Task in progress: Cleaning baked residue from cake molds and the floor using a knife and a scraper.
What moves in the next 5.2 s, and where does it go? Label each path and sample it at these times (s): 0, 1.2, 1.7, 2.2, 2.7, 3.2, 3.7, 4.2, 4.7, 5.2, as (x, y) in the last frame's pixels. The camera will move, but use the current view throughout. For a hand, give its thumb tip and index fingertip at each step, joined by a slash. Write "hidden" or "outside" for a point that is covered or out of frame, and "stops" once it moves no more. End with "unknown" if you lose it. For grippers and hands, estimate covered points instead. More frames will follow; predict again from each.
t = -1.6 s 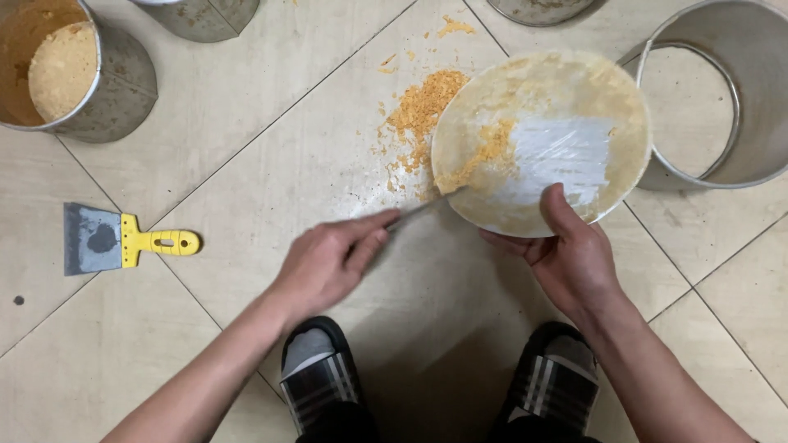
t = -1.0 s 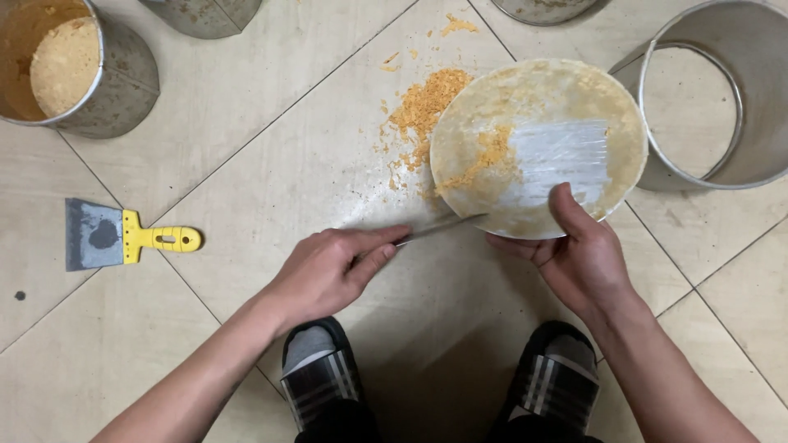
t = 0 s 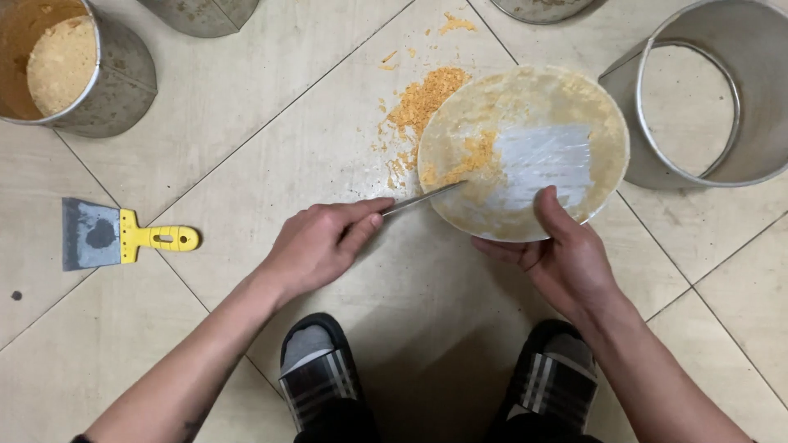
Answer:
round metal cake mold base plate: (523, 154) (511, 160) (515, 157) (512, 158) (504, 164) (501, 166) (498, 168) (486, 177) (533, 157) (543, 150)
thin-bladed knife with dark handle: (401, 206) (411, 204) (406, 196) (449, 231) (427, 206) (408, 185) (409, 191) (387, 172) (431, 226) (429, 225)
left hand: (373, 220)/(392, 204) (391, 223)/(395, 226) (388, 212)/(392, 219) (427, 239)/(425, 255) (415, 222)/(409, 241) (390, 198)/(387, 218) (394, 210)/(393, 232) (399, 202)/(389, 232) (423, 233)/(433, 237) (413, 242)/(426, 231)
right hand: (559, 183)/(509, 177) (545, 190)/(499, 184) (546, 190)/(503, 180) (538, 193)/(496, 187) (532, 197)/(498, 188) (528, 196)/(495, 195) (532, 203)/(499, 196) (508, 209)/(494, 194) (562, 180)/(523, 167) (571, 182)/(527, 170)

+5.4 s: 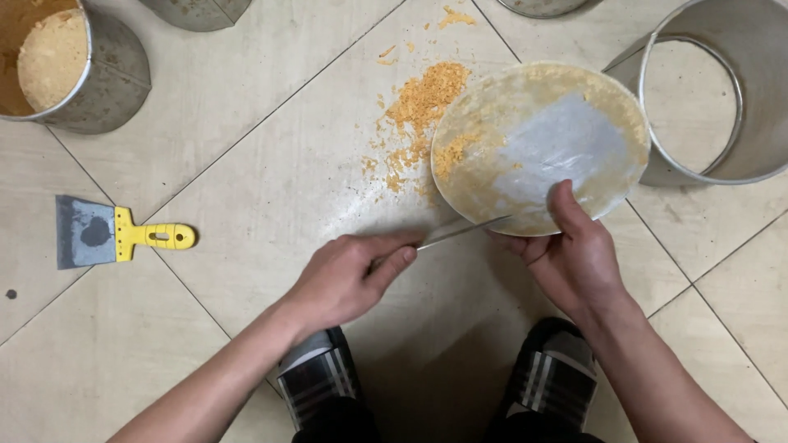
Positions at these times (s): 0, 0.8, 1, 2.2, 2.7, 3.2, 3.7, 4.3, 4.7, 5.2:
round metal cake mold base plate: (540, 149) (534, 149) (538, 146) (527, 152) (522, 158) (511, 160) (511, 159) (508, 161) (498, 172) (496, 172)
thin-bladed knife with dark handle: (437, 240) (424, 238) (399, 212) (435, 236) (413, 206) (420, 206) (443, 227) (420, 212) (407, 203) (409, 189)
left hand: (414, 247)/(428, 236) (401, 242)/(416, 232) (373, 226)/(387, 214) (405, 246)/(417, 234) (391, 222)/(402, 215) (402, 220)/(415, 214) (416, 239)/(422, 243) (401, 226)/(409, 228) (396, 219)/(399, 233) (389, 205)/(381, 221)
right hand: (571, 178)/(525, 165) (569, 179)/(517, 174) (571, 182)/(521, 175) (565, 180)/(512, 174) (555, 187)/(507, 182) (541, 193)/(499, 185) (541, 196)/(499, 186) (536, 196)/(496, 187) (533, 200)/(497, 202) (524, 204)/(494, 207)

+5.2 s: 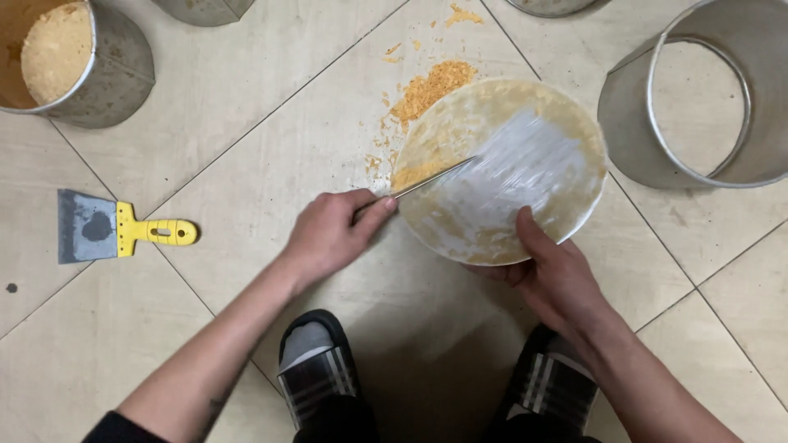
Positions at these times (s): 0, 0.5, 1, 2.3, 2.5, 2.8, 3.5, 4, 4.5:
round metal cake mold base plate: (501, 171) (496, 167) (494, 176) (557, 146) (556, 147) (557, 148) (542, 157) (542, 157) (535, 159)
thin-bladed knife with dark handle: (412, 187) (443, 217) (424, 199) (429, 217) (441, 234) (433, 225) (417, 213) (420, 208) (440, 229)
left hand: (393, 204)/(384, 219) (424, 232)/(413, 258) (411, 216)/(400, 246) (403, 227)/(414, 215) (419, 246)/(432, 233) (404, 235)/(416, 225) (394, 231)/(407, 220) (389, 218)/(399, 207) (418, 239)/(431, 230)
right hand: (529, 204)/(498, 206) (523, 204)/(493, 203) (527, 190)/(503, 215) (565, 191)/(527, 175) (565, 189)/(527, 171) (565, 193)/(525, 178) (563, 200)/(524, 189) (565, 189)/(516, 179) (565, 192)/(513, 183)

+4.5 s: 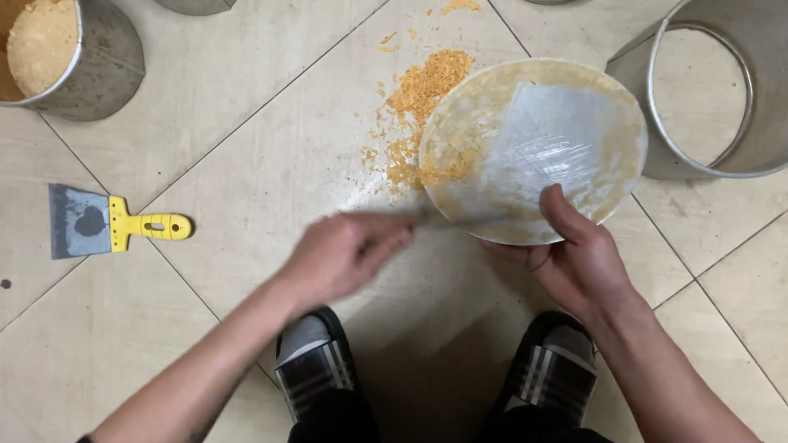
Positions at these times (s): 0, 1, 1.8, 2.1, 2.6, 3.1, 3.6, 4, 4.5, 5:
round metal cake mold base plate: (533, 151) (522, 158) (515, 165) (501, 173) (548, 142) (562, 135) (554, 137) (543, 142) (541, 141) (536, 146)
thin-bladed knife with dark handle: (437, 223) (409, 180) (421, 199) (426, 188) (450, 213) (443, 214) (446, 229) (410, 193) (420, 200) (445, 219)
left hand: (414, 234)/(429, 225) (384, 190)/(392, 181) (399, 219)/(413, 214) (420, 216)/(406, 242) (428, 227)/(437, 232) (418, 230)/(429, 217) (415, 233)/(431, 220) (379, 206)/(392, 196) (401, 218)/(415, 210) (424, 234)/(438, 221)
right hand: (564, 185)/(511, 176) (554, 190)/(506, 184) (554, 190)/(506, 189) (533, 194)/(493, 186) (556, 182)/(524, 159) (578, 178)/(531, 159) (575, 179)/(526, 166) (567, 182)/(520, 166) (566, 180)/(520, 168) (558, 184)/(515, 172)

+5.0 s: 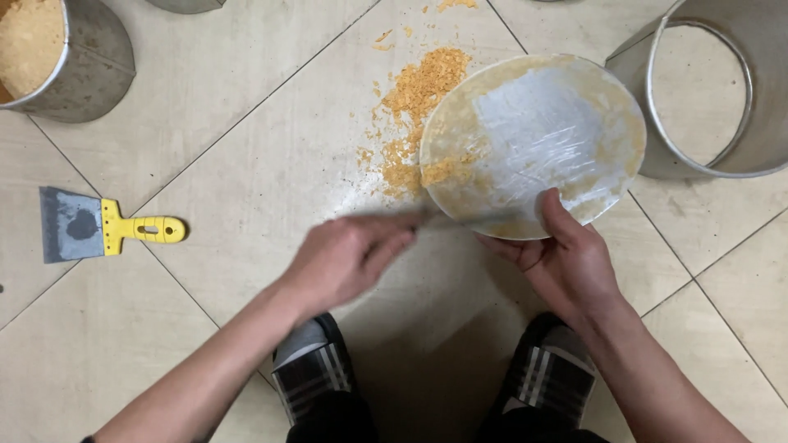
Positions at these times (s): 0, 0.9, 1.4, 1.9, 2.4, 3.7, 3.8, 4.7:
round metal cake mold base plate: (533, 146) (522, 151) (516, 157) (509, 161) (499, 166) (561, 144) stops
thin-bladed knife with dark handle: (441, 221) (412, 192) (427, 202) (437, 219) (408, 188) (435, 212) (446, 229) (439, 230)
left hand: (419, 236)/(434, 223) (389, 205)/(401, 197) (402, 213)/(413, 208) (410, 229)/(421, 220) (393, 209)/(390, 225) (405, 234)/(403, 216) (422, 247)/(426, 230) (417, 246)/(428, 227)
right hand: (555, 185)/(512, 172) (551, 188)/(509, 174) (549, 193)/(510, 179) (544, 199)/(511, 186) (542, 201)/(504, 191) (571, 182)/(535, 165) (575, 179)/(534, 163) (577, 179)/(535, 163)

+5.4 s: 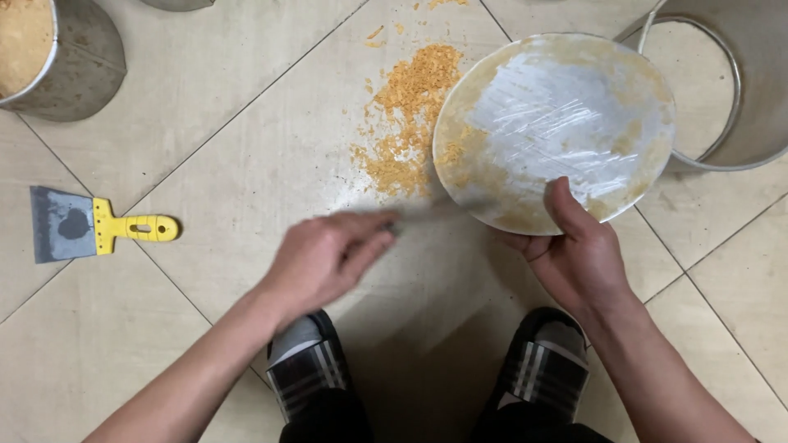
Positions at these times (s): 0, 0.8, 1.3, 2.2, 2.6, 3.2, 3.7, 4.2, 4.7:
round metal cake mold base plate: (554, 134) (547, 143) (544, 143) (533, 152) (533, 150) (527, 152) (526, 154) (510, 164) (535, 147)
thin-bladed knife with dark handle: (421, 215) (414, 209) (409, 193) (425, 209) (429, 207) (421, 187) (442, 219) (412, 187) (440, 221)
left hand: (397, 240)/(408, 220) (396, 232)/(407, 213) (381, 208)/(386, 190) (395, 224)/(409, 209) (399, 223)/(409, 209) (394, 209)/(403, 195) (423, 234)/(431, 218) (410, 219)/(410, 214) (418, 233)/(422, 225)
right hand: (567, 176)/(529, 159) (566, 177)/(521, 162) (569, 177)/(514, 165) (566, 179)/(504, 170) (559, 179)/(500, 173) (563, 178)/(499, 179) (555, 182)/(498, 190) (514, 205)/(502, 193) (537, 186)/(520, 163)

